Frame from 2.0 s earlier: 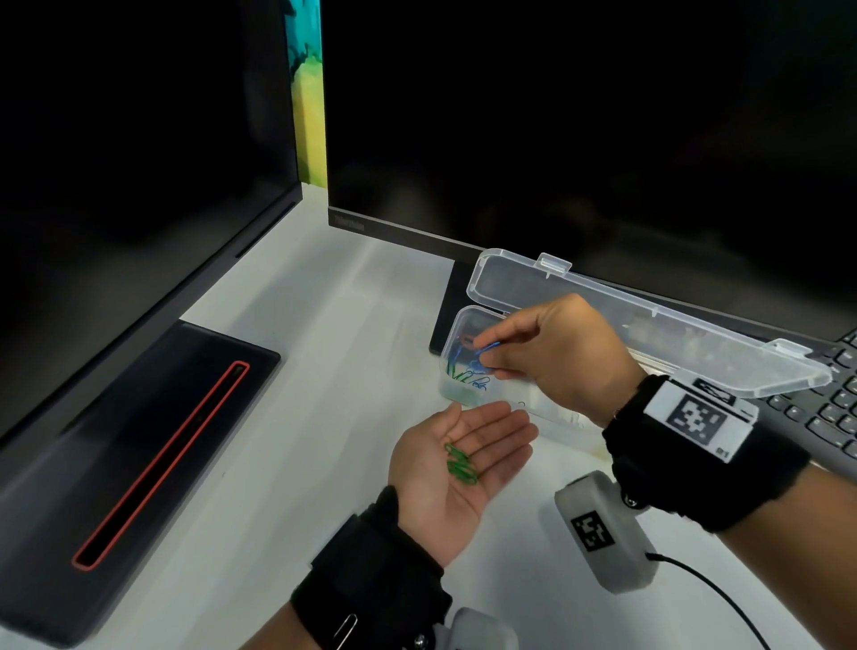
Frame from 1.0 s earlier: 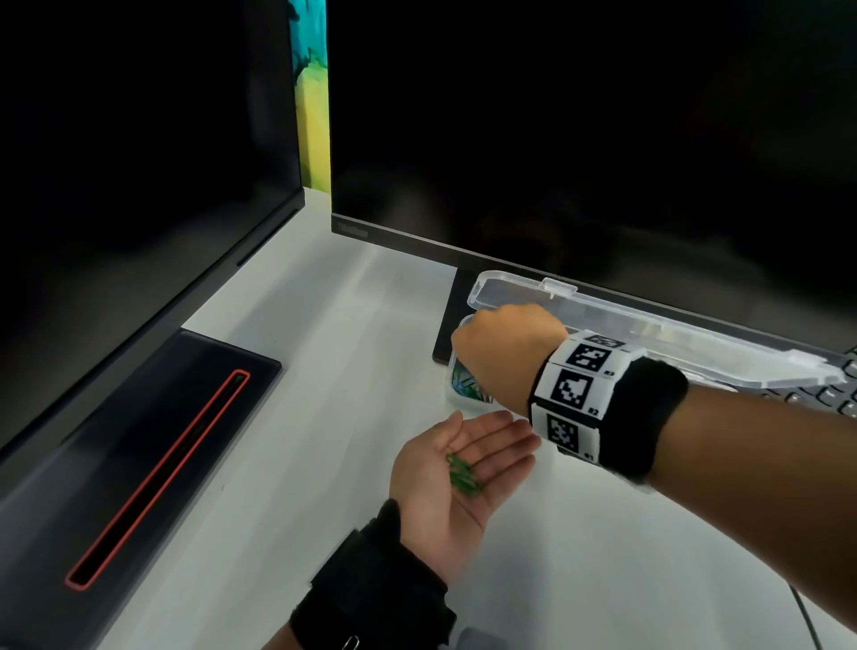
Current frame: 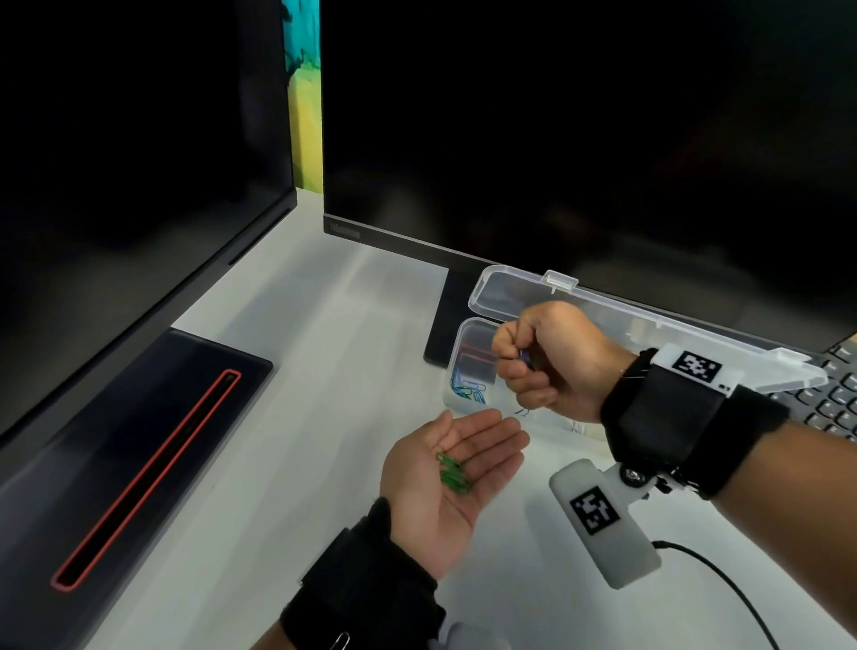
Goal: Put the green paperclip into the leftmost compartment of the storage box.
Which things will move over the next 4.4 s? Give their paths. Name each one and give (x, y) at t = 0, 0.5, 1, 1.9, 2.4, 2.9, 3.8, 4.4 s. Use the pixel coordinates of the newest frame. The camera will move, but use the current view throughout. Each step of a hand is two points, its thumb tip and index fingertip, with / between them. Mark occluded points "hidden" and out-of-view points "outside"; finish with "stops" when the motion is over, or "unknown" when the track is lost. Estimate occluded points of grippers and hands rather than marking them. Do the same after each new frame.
right hand: (522, 350)/(517, 355) (468, 366)/(458, 361) (486, 365)/(487, 362) (533, 346)/(532, 380) (547, 357)/(548, 384) (472, 359)/(463, 362) (446, 366)/(438, 366) (465, 322)/(470, 343)

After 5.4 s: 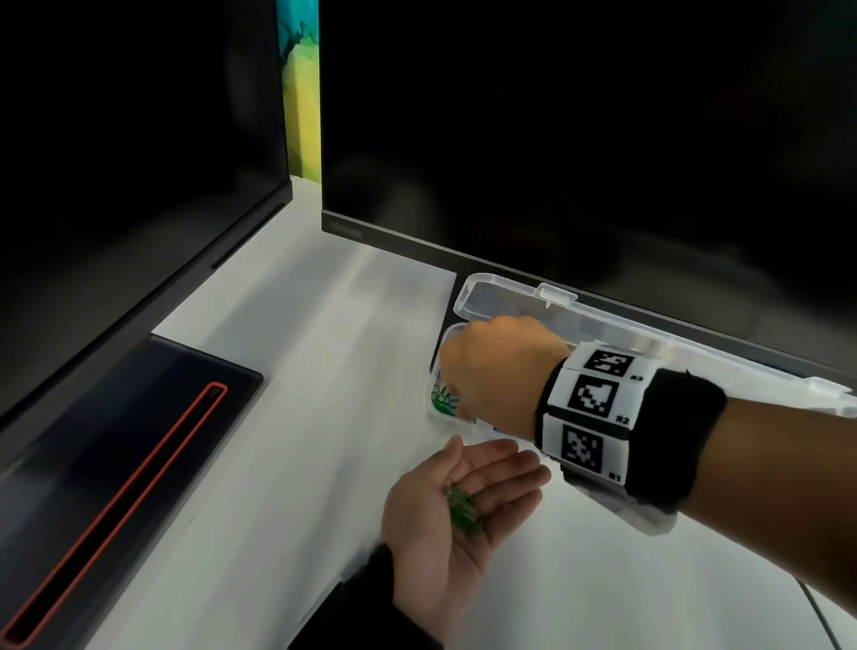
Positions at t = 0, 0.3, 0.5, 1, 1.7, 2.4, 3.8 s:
right hand: (460, 390)/(468, 379) (475, 376)/(473, 384) (481, 376)/(478, 381) (481, 363)/(478, 360) (491, 369)/(498, 377) (483, 380)/(495, 389) (544, 375)/(567, 377)

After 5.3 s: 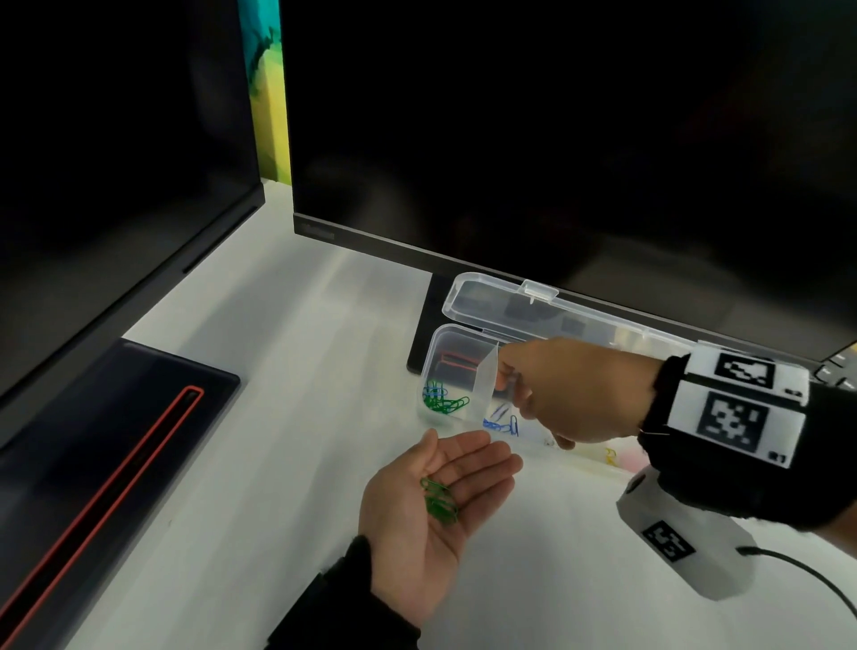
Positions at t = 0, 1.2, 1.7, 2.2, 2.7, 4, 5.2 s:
blue paperclip: (434, 391) hidden (458, 380) hidden hidden hidden hidden
right hand: (522, 391)/(500, 388) (444, 387)/(453, 377) (459, 391)/(445, 376) (467, 359)/(458, 382) (454, 399)/(478, 376) (469, 371)/(485, 386) (490, 374)/(489, 391)

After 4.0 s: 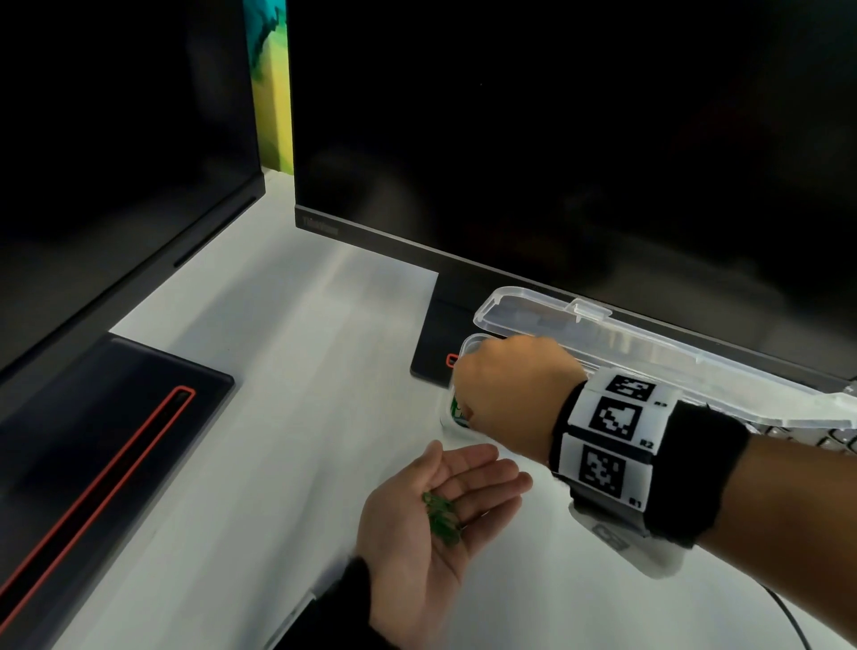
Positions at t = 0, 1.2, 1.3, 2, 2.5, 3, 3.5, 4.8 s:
left hand: (442, 442)/(502, 462) (443, 443)/(500, 462) (441, 442)/(499, 463) (446, 448)/(501, 465) (454, 451)/(506, 468) (453, 451)/(504, 469) (444, 445)/(498, 456) (404, 387)/(451, 387)
right hand: (475, 378)/(493, 396) (498, 383)/(496, 400) (495, 380)/(498, 399) (517, 351)/(545, 399) (613, 421)/(617, 445) (613, 355)/(609, 396) (540, 375)/(573, 420) (471, 404)/(487, 400)

